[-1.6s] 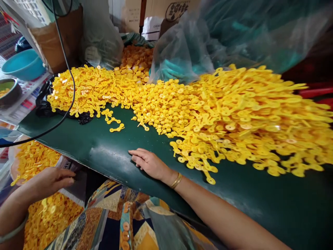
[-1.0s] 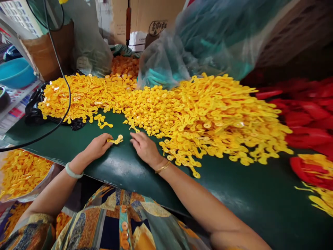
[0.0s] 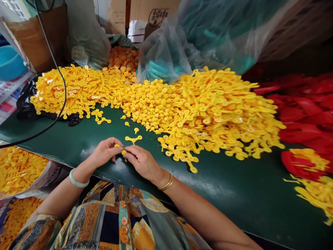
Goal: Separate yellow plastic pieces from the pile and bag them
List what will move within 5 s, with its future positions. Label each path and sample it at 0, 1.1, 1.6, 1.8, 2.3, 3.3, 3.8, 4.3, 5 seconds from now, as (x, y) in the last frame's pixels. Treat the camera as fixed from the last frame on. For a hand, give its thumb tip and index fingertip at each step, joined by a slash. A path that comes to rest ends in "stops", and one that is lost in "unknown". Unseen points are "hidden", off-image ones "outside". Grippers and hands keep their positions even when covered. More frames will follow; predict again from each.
yellow plastic link: (121, 151) (117, 149) (117, 150) (116, 149) (133, 128) (130, 147) (129, 147) (127, 146) (125, 144)
yellow plastic link with peg: (134, 140) (128, 145) (129, 146) (130, 147) (138, 149) (143, 148) (145, 148) (147, 148) (133, 144)
small yellow plastic cap: (136, 130) (136, 130) (136, 130) (136, 130) (137, 129) (137, 142) (136, 141) (134, 139) (129, 137)
left hand: (123, 148)/(122, 147) (117, 144)/(119, 138) (116, 144)/(118, 138) (115, 143)/(117, 138) (138, 131)/(138, 126) (136, 141)/(136, 140) (135, 139)/(135, 139) (132, 138)/(133, 137) (128, 135)/(128, 134)
right hand: (125, 154)/(122, 150) (131, 142)/(133, 139) (129, 146)/(131, 147) (130, 149)/(130, 146) (139, 151)/(139, 149) (142, 143)/(138, 139) (142, 143)/(140, 140) (145, 141)/(143, 140) (144, 148)/(139, 139)

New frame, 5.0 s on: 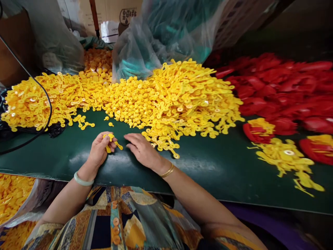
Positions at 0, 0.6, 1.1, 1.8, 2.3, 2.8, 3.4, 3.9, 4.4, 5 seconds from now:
yellow plastic link with peg: (117, 143) (102, 128) stops
small yellow plastic cap: (111, 137) (115, 140) (120, 143) (115, 139) (115, 139) (116, 139) (116, 139) (117, 141) (118, 141) (120, 142)
yellow plastic link with peg: hidden (139, 139) (126, 150) (125, 140) (124, 145) (124, 145) (123, 144) (122, 147) (121, 147) (124, 148)
left hand: (109, 135)/(111, 134) (115, 139)/(116, 138) (118, 143)/(120, 141) (112, 136)/(115, 136) (115, 138)/(117, 137) (114, 138)/(116, 137) (115, 139)/(116, 137) (117, 140)/(117, 139) (118, 143)/(119, 141) (120, 143)/(120, 143)
right hand: (128, 145)/(122, 137) (141, 143)/(139, 144) (122, 144)/(126, 148) (124, 141)/(120, 138) (124, 142)/(119, 134) (123, 143)/(118, 135) (123, 143)/(119, 136) (122, 144)/(116, 137) (121, 149)/(116, 137) (121, 143)/(119, 140)

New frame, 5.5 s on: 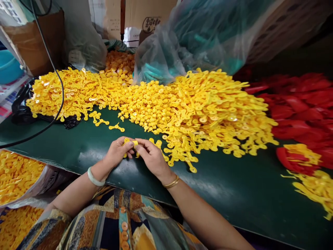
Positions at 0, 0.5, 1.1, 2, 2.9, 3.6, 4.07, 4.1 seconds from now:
yellow plastic link: (126, 147) (127, 148) (133, 145) hidden hidden hidden hidden hidden
yellow plastic link with peg: (117, 127) (117, 127) (117, 127) (117, 127) (128, 145) (132, 157) (134, 154) (134, 151)
yellow plastic link with peg: (156, 143) (156, 143) (156, 143) (152, 144) (144, 149) (141, 150) (142, 146) (145, 144)
left hand: (134, 141)/(134, 142) (131, 139)/(134, 139) (134, 146)/(138, 139) (41, 178)/(46, 172) (125, 144)/(126, 143) (132, 145)/(131, 147) (132, 143)/(130, 144) (131, 141)/(128, 142)
right hand: (137, 145)/(134, 138) (137, 147)/(135, 142) (138, 145)/(137, 141) (155, 148)/(160, 153) (142, 144)/(140, 141) (136, 152)/(135, 139) (144, 145)/(141, 143) (146, 144)/(143, 142)

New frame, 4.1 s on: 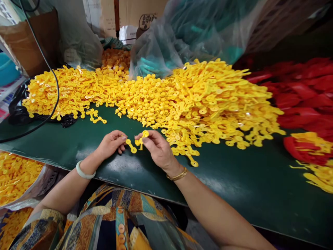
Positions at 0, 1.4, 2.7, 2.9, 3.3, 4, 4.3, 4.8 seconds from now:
yellow plastic link with peg: (131, 146) (109, 132) (121, 149) (121, 149) (120, 150) (121, 147) (122, 144) (121, 148)
yellow plastic link with peg: (142, 138) (140, 142) (139, 147) (139, 146) (137, 146) (136, 148) stops
left hand: (128, 136)/(126, 138) (112, 119)/(114, 120) (129, 138)/(130, 137) (129, 139)/(130, 137) (129, 139)/(130, 138) (131, 140)/(130, 139) (131, 141)/(131, 139) (129, 137)/(130, 137)
right hand: (143, 138)/(140, 137) (137, 139)/(135, 131) (137, 143)/(134, 136) (136, 143)/(132, 136) (135, 144)/(131, 137) (135, 142)/(130, 138) (136, 144)/(130, 136) (133, 143)/(128, 137)

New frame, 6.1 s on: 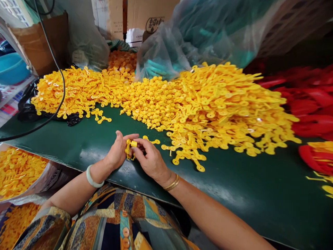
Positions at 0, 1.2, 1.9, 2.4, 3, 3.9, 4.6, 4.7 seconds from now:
yellow plastic link with peg: (128, 148) (105, 165) hidden hidden hidden hidden hidden hidden
yellow plastic link with peg: (133, 151) (102, 174) hidden hidden hidden hidden hidden hidden
small yellow plastic cap: (134, 144) (107, 161) hidden hidden hidden hidden hidden hidden
yellow plastic link with peg: (151, 141) (151, 141) (143, 148) (144, 137) (147, 140) (144, 145) (148, 143) (148, 144)
left hand: (118, 129)/(140, 136) (109, 165)/(110, 157) (140, 141)/(144, 136) (140, 139)/(135, 136) (122, 129)/(124, 129) (126, 115)/(126, 113) (137, 131)/(139, 130) (137, 131)/(140, 130)
right hand: (134, 147)/(132, 142) (132, 153)/(128, 150) (145, 147)/(145, 149) (143, 142)/(141, 138) (148, 136)/(145, 134) (142, 140)/(139, 136) (145, 140)/(142, 133) (145, 140)/(142, 133)

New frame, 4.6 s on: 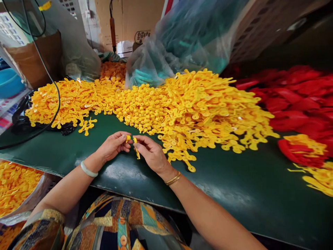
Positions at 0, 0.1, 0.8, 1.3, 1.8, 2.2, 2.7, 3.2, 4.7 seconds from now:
left hand: (128, 136)/(130, 135) (128, 136)/(131, 135) (134, 141)/(134, 139) (130, 138)/(131, 137) (130, 140)/(131, 138) (131, 140)/(131, 138) (131, 140)/(131, 139) (132, 142)/(133, 141) (133, 143)/(134, 144)

